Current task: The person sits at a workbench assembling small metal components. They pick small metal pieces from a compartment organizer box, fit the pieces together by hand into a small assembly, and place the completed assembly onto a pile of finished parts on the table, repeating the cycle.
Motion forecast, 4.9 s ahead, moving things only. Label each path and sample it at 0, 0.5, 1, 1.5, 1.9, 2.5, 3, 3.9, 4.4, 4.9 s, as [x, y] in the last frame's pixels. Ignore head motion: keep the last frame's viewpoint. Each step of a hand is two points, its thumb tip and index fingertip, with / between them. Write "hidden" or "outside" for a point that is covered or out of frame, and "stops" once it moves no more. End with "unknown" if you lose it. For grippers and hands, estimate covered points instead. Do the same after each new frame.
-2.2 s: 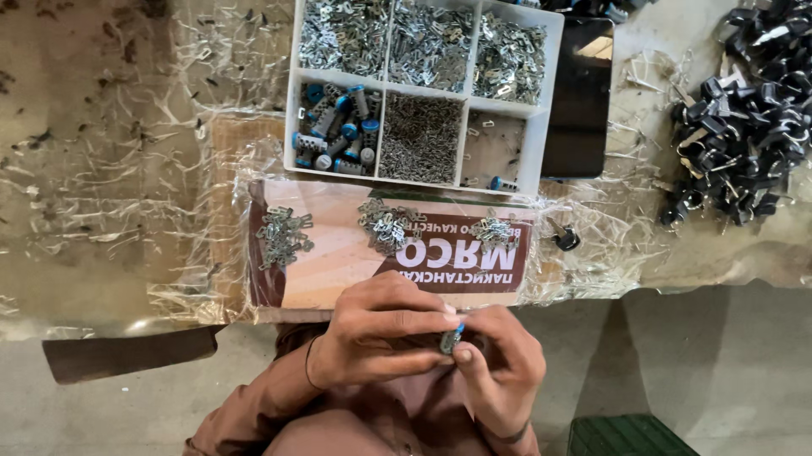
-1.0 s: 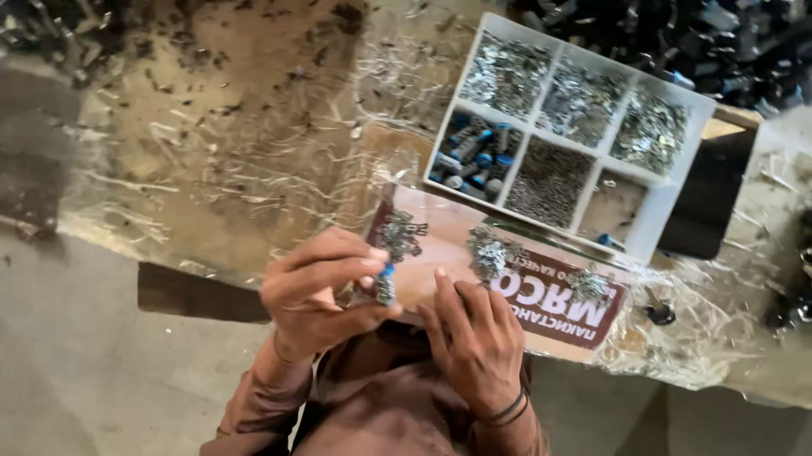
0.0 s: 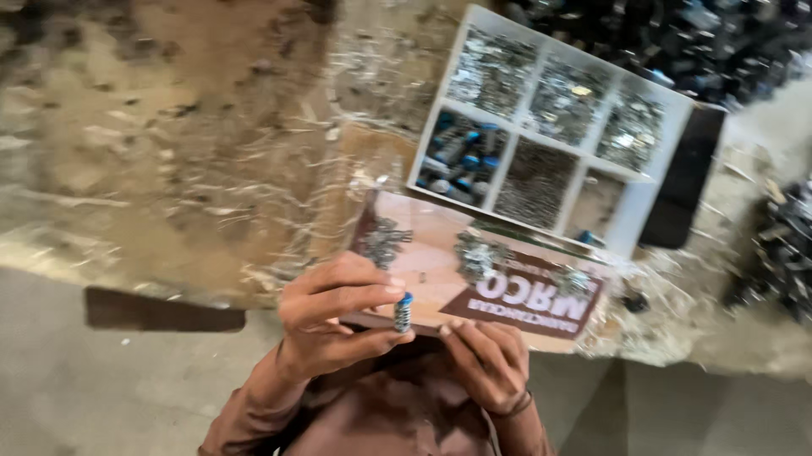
grey lock cylinder with blue cap: [402, 312] [483, 370] [495, 369] [501, 371] [505, 375] [513, 374] [516, 337] [510, 351] [496, 346] [495, 350]
black-headed keys on a ring: [633, 301] [633, 301] [633, 301] [633, 301] [633, 301] [633, 301] [633, 301] [551, 356] [521, 345] [526, 359]
left hand: [404, 332]/[391, 289] [468, 387]/[484, 344] [480, 388]/[498, 349] [486, 393]/[505, 355] [492, 392]/[511, 356] [501, 392]/[518, 351] [491, 342]/[519, 326] [499, 355]/[512, 339] [488, 356]/[501, 330] [468, 342]/[504, 334]
right hand: [440, 336]/[443, 322] [506, 392]/[518, 393] [503, 373]/[518, 376] [511, 387]/[523, 379] [505, 381]/[535, 390] [510, 380]/[532, 352] [612, 324]/[641, 328] [535, 357]/[541, 349] [509, 353]/[516, 336] [508, 359]/[521, 341]

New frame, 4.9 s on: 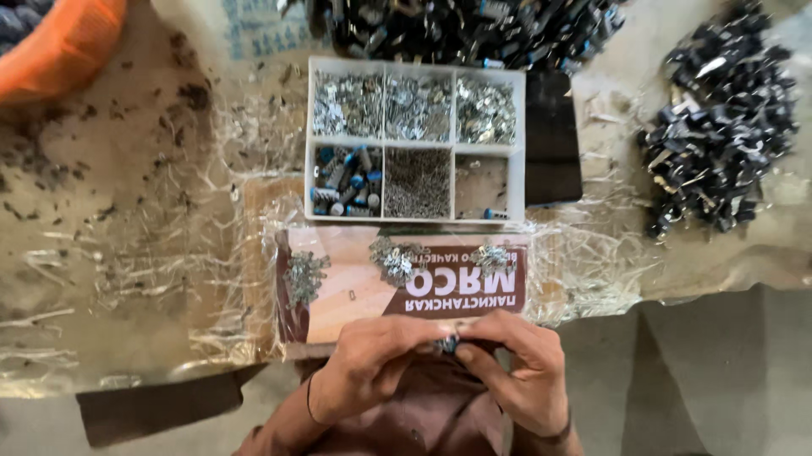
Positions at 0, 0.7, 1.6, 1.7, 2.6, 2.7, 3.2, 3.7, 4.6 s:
grey lock cylinder with blue cap: hidden hidden hidden hidden [448, 263] [443, 259] [402, 196] [400, 198] [396, 203]
left hand: [418, 345]/[439, 326] [345, 293]/[315, 260] [326, 224]/[307, 188] [331, 197]/[327, 176] [433, 289]/[439, 247] [435, 277]/[437, 240] [409, 212]/[402, 167] [409, 215]/[398, 174] [416, 214]/[401, 177]
right hand: [458, 349]/[464, 329] [534, 288]/[529, 225] [438, 327]/[438, 316] [438, 324]/[437, 313] [454, 271]/[467, 270] [447, 268]/[462, 265] [416, 180]/[422, 169] [433, 180]/[438, 173] [429, 197]/[425, 196]

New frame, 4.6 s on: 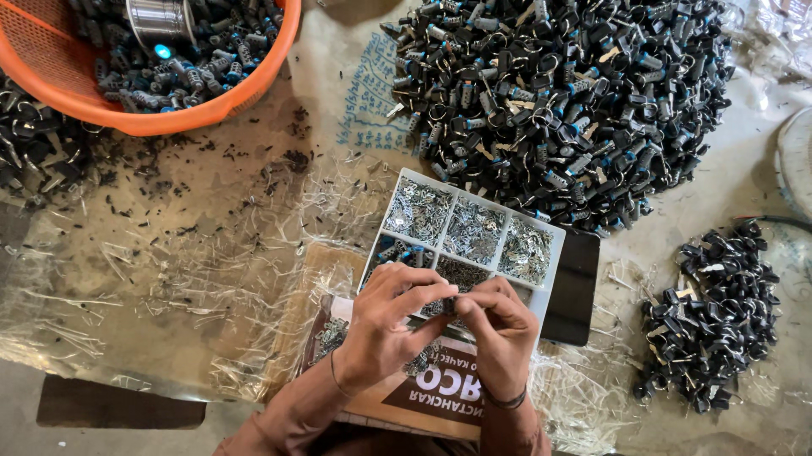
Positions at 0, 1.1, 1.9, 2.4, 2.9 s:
right hand: [460, 302]/[457, 300] [470, 276]/[482, 270] [459, 304]/[459, 297] [462, 285]/[475, 271] [460, 298]/[462, 293]

